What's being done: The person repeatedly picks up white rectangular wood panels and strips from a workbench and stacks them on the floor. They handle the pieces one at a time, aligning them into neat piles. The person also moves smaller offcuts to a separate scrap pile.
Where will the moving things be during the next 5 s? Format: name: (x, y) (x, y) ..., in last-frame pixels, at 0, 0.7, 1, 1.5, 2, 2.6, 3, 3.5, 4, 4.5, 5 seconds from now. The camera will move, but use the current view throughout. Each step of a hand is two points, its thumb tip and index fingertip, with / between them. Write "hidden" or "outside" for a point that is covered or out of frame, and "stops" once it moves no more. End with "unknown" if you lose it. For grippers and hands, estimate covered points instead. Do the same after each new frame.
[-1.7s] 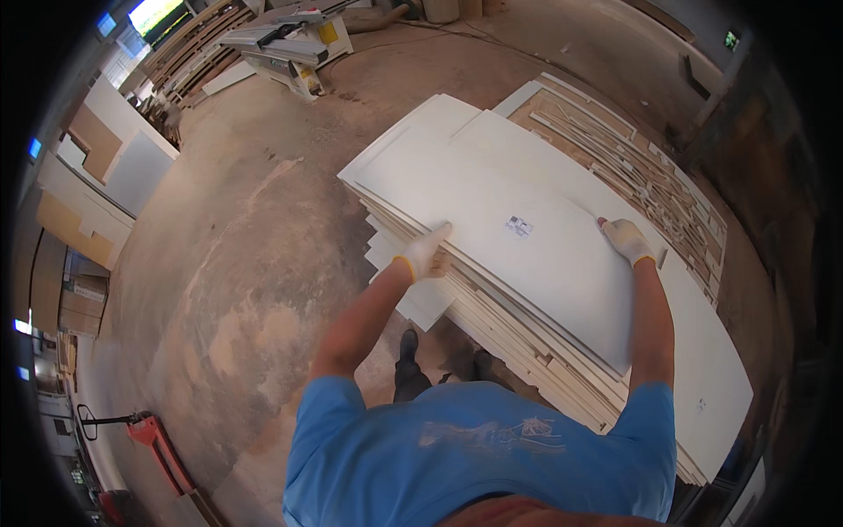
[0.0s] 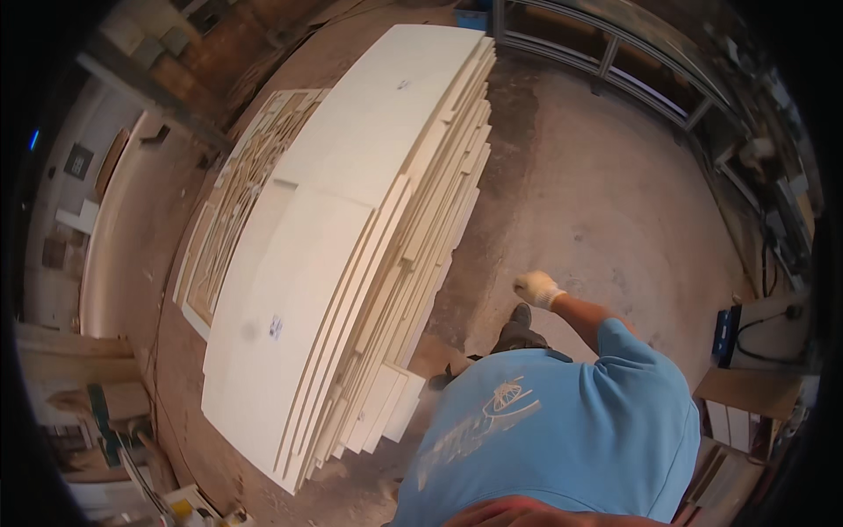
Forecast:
left hand: (379, 445)/(379, 448) (497, 220)/(496, 229) (534, 133)/(528, 140) (521, 81)/(518, 86) (489, 58)/(484, 58) (536, 3)/outside (540, 4)/(534, 8) (537, 3)/(534, 6) outside/(536, 6) outside outside
right hand: (515, 292)/(514, 287) (576, 169)/(571, 168) (610, 170)/(606, 180) outside outside (545, 9)/(548, 7) (550, 6)/(559, 10) (547, 2)/(555, 7) outside/(550, 0) outside outside

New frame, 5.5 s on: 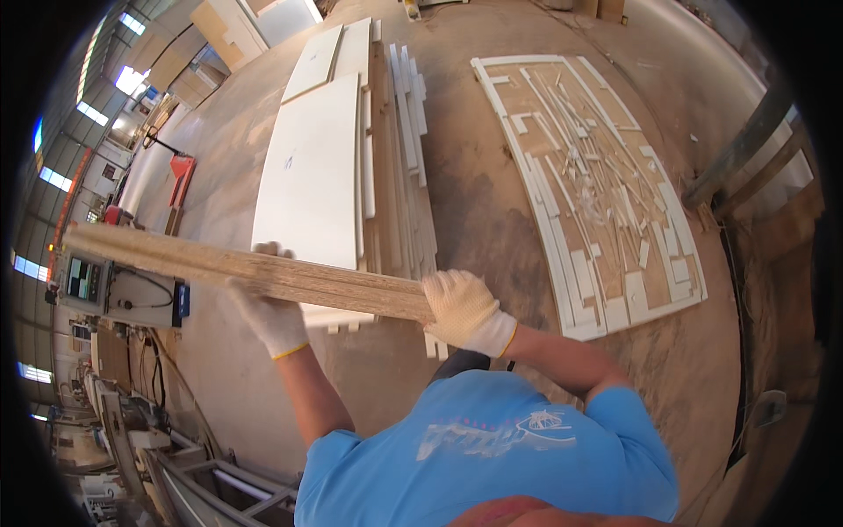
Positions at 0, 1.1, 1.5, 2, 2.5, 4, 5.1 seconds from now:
bundle of three white strips: (270, 275) (335, 40) (346, 38) (342, 49) (346, 50) (354, 45) (352, 51)
left hand: (232, 279)/(254, 255) (342, 61)/(328, 67) (351, 54)/(344, 57) (345, 61)/(339, 63) (350, 59)/(345, 62) (364, 73)/(347, 73) (368, 82)/(354, 82)
right hand: (426, 320)/(429, 287) (491, 61)/(489, 56) (413, 26)/(407, 23) (356, 43)/(340, 43) (354, 43)/(343, 47) (365, 34)/(358, 36) (365, 35)/(356, 33)

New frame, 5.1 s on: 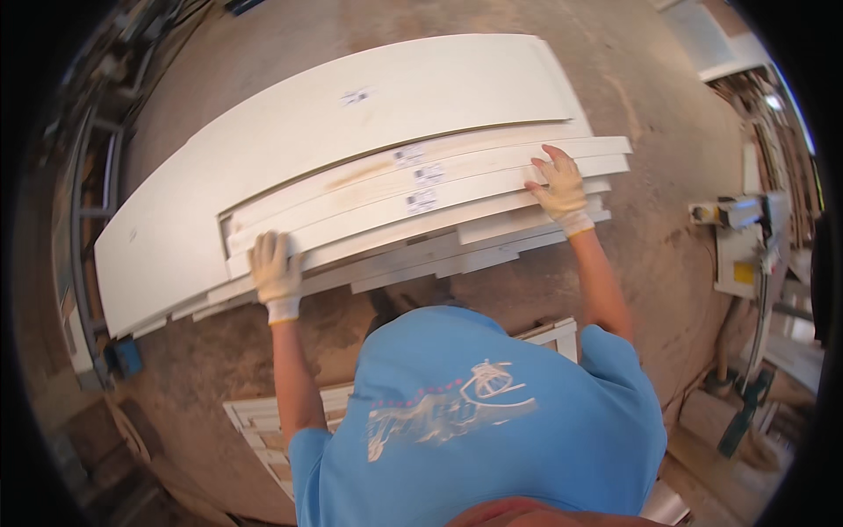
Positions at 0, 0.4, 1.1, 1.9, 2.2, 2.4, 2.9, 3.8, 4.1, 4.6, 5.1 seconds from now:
bundle of three white strips: (421, 179) (418, 179) (411, 176) (414, 176) (405, 174) stops
pair of long white strips: hidden hidden hidden hidden hidden hidden hidden (356, 273) (356, 273) (414, 254) (415, 248)
left hand: (298, 255)/(283, 235) (294, 256)/(274, 240) (300, 252)/(276, 238) (305, 246)/(280, 234) (278, 277)/(252, 276) (293, 365)/(286, 365) (324, 387)/(324, 388) (281, 411)/(283, 413) (277, 359)/(272, 351) (342, 291)/(330, 262) (327, 287)/(323, 270)
right hand: (533, 182)/(540, 159) (631, 137)/(626, 141) (614, 128)/(615, 126) (554, 117)/(565, 97) (457, 244)/(448, 240) (452, 316)/(450, 308) (428, 343)/(435, 343) (318, 364)/(320, 358) (364, 381)/(370, 377) (413, 413)/(415, 411) (404, 305)/(406, 304)

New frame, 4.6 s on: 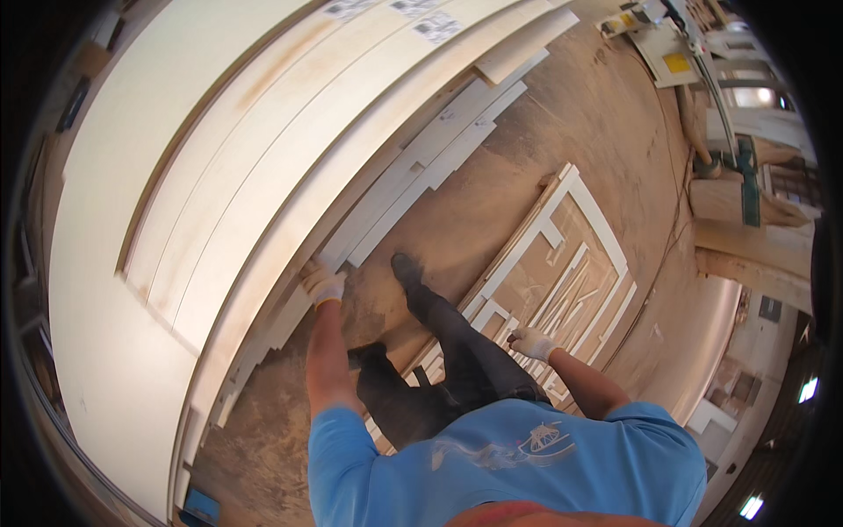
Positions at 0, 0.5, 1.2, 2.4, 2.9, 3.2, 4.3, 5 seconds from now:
pair of long white strips: (402, 171) (394, 169) (465, 305) (152, 260) (150, 288) (162, 279) (177, 270) (196, 253)
left hand: (343, 275)/(308, 254) (322, 284)/(306, 269) (347, 442)/(331, 430) (156, 454)/(131, 438) (151, 461)/(126, 442) (141, 433)/(127, 428) (138, 440)/(126, 437) (136, 443)/(128, 439)
right hand: (512, 344)/(510, 341) (424, 238)/(423, 237) (442, 294)/(437, 296) (208, 234)/(174, 196) (207, 211)/(182, 175) (213, 212)/(186, 177) (208, 224)/(188, 187) (191, 258)/(177, 211)

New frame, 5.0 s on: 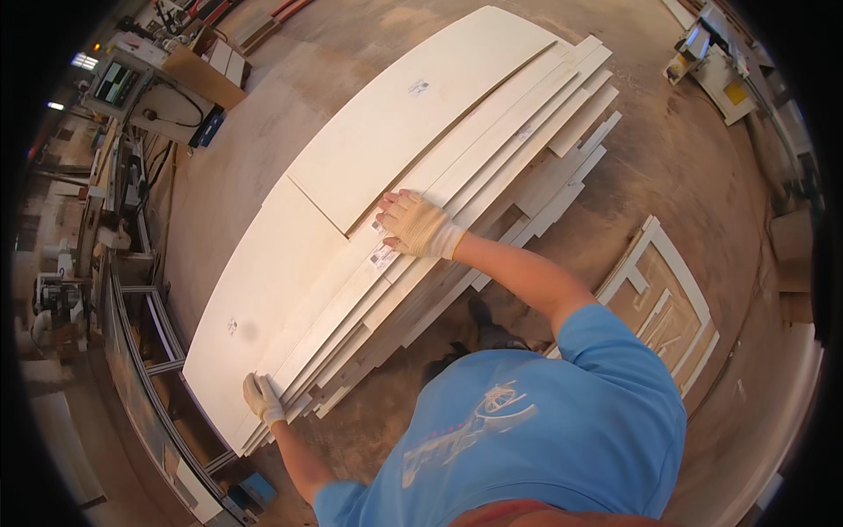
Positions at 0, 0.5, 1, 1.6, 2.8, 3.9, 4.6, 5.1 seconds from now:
wide white rectangular panel: (416, 94) (417, 90) (420, 105) (318, 204) (287, 222) stops
pair of long white strips: (378, 248) (391, 240) (391, 240) (391, 240) (362, 235) hidden hidden (362, 225)
long narrow white strip: (550, 201) (550, 201) (550, 201) (550, 201) (550, 201) (540, 214) (536, 249) (556, 293)
shorter narrow white strip: (561, 205) (561, 205) (561, 205) (561, 205) (561, 205) (561, 205) (553, 267) (579, 311)
left hand: (261, 378)/(252, 375) (296, 288)/(283, 288) (337, 198)/(314, 223) (249, 312)/(247, 328) (293, 322)/(275, 319) (492, 273)/(478, 259) (455, 348)/(447, 335) (441, 412)/(434, 394)
right hand: (388, 242)/(382, 216) (473, 77)/(469, 65) (520, 37)/(526, 32) (449, 98)/(450, 82) (407, 167)/(413, 156) (525, 272)/(524, 273) (534, 279)/(534, 279) (588, 303)/(570, 293)

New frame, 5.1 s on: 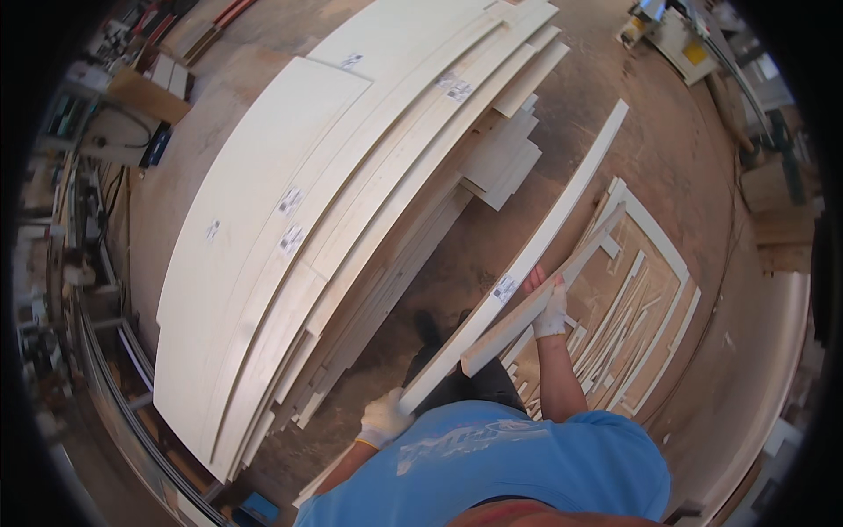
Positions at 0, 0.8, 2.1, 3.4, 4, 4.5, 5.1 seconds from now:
long narrow white strip: (520, 267) (318, 234) (298, 260) (303, 271) hidden hidden hidden
shorter narrow white strip: (551, 285) (570, 250) (541, 209) (276, 362) hidden hidden hidden
left hand: (413, 413)/(403, 393) (262, 402)/(248, 372) (276, 378)/(240, 359) (235, 489)/(231, 486) (365, 501)/(371, 499) outside outside
right hand: (559, 274)/(538, 266) (558, 255)/(550, 250) (514, 230)/(521, 217) (268, 295)/(260, 283) (288, 508)/(288, 506) (264, 513)/(265, 510) outside

